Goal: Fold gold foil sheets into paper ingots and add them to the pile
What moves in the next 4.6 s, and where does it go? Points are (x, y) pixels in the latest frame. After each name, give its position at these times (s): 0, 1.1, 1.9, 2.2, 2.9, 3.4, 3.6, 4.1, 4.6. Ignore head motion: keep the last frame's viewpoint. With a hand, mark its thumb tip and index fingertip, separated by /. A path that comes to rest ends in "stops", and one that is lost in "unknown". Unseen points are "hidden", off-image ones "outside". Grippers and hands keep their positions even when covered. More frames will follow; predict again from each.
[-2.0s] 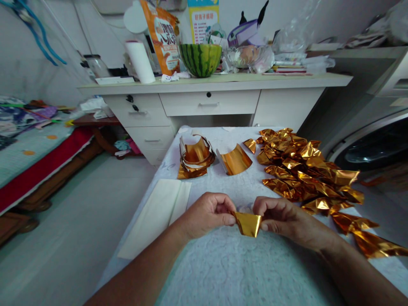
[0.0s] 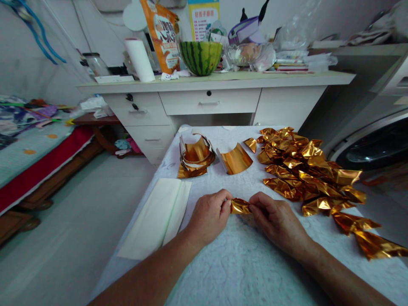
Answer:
left hand: (228, 202)/(232, 207) (232, 204)/(237, 208) (235, 204)/(236, 206) (235, 206)/(239, 205) (234, 204)/(236, 209) (234, 203)/(237, 207) (231, 202)/(236, 206) stops

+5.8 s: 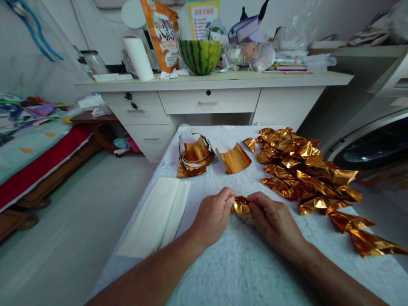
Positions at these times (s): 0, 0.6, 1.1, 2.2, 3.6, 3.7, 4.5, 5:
left hand: (234, 197)/(236, 205) (234, 199)/(238, 202) (234, 197)/(237, 205) (234, 199)/(237, 203) (235, 199)/(240, 196) (235, 199)/(240, 195) (226, 192)/(230, 193) (227, 192)/(230, 198)

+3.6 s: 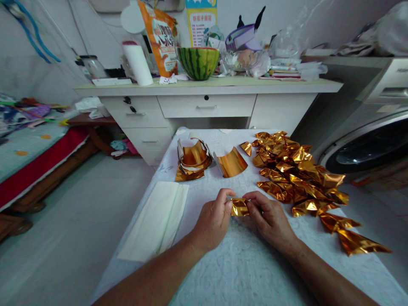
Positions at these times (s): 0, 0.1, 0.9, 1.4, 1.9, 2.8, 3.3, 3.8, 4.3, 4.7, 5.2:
folded gold foil ingot: (239, 207) (240, 207) (234, 202) (234, 204) (245, 187) (306, 173) (302, 172) hidden hidden hidden hidden
left hand: (232, 202)/(236, 199) (232, 202)/(237, 198) (223, 195)/(227, 196) (224, 196)/(227, 201) (224, 193)/(225, 190) (227, 200)/(228, 194) (227, 201)/(228, 195) (226, 202)/(228, 195) (222, 199)/(225, 195) (223, 201)/(225, 196) (223, 202)/(226, 197)
right hand: (249, 203)/(243, 203) (248, 202)/(243, 204) (252, 208)/(247, 211) (251, 207)/(243, 208) (261, 197)/(254, 197) (317, 174)/(315, 169) (312, 179)/(313, 170) (249, 195)/(247, 200) (225, 180)/(225, 177) (228, 174)/(227, 180) (227, 174)/(227, 178)

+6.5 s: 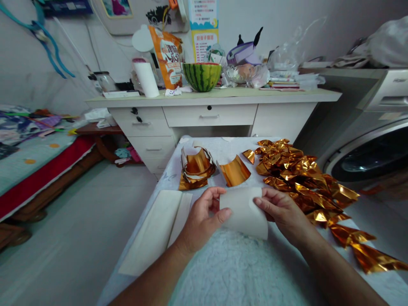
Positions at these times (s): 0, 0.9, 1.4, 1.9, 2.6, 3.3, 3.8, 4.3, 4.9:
gold foil sheet with white back: (243, 212) (233, 211) (240, 226) (238, 220) (239, 214) stops
left hand: (229, 209)/(225, 193) (215, 202)/(214, 190) (219, 215)/(228, 202) (221, 211)/(226, 195) (234, 218)/(231, 207) (226, 211)/(228, 200) (228, 209)/(225, 207) (229, 207)/(225, 206) (226, 203)/(225, 205)
right hand: (253, 199)/(253, 202) (258, 228)/(247, 222) (258, 232)/(253, 235) (249, 219)/(250, 230) (250, 206)/(250, 213) (252, 204)/(252, 203) (253, 204)/(257, 205) stops

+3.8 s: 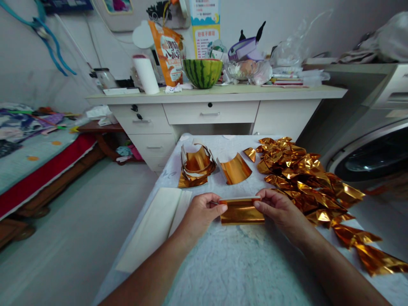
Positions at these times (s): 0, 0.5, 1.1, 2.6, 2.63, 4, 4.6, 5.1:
left hand: (228, 207)/(225, 205) (228, 205)/(225, 204) (225, 202)/(224, 203) (221, 202)/(220, 203) (221, 202)/(220, 204) (220, 205)/(221, 206) (218, 209)/(223, 207) (219, 207)/(228, 215)
right hand: (253, 202)/(258, 203) (253, 202)/(256, 204) (251, 203)/(256, 206) (251, 204)/(254, 208) (252, 203)/(254, 208) (250, 205)/(250, 206) (252, 209)/(250, 214) (252, 208)/(249, 215)

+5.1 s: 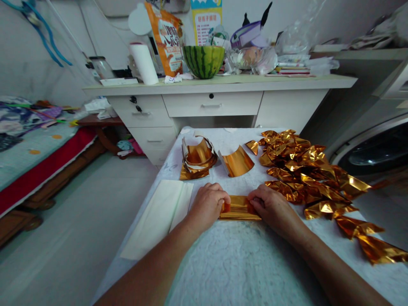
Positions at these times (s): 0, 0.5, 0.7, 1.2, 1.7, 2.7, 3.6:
left hand: (221, 199)/(230, 207) (230, 210)/(230, 206) (234, 210)/(239, 208) (240, 216)/(246, 218) (246, 219)/(244, 213) (244, 223)/(243, 212) (243, 237)/(249, 223)
right hand: (254, 200)/(251, 207) (251, 202)/(249, 206) (249, 207)/(249, 205) (248, 213)/(248, 206) (246, 214)/(251, 209) (261, 222)/(248, 205) (254, 218)/(248, 205)

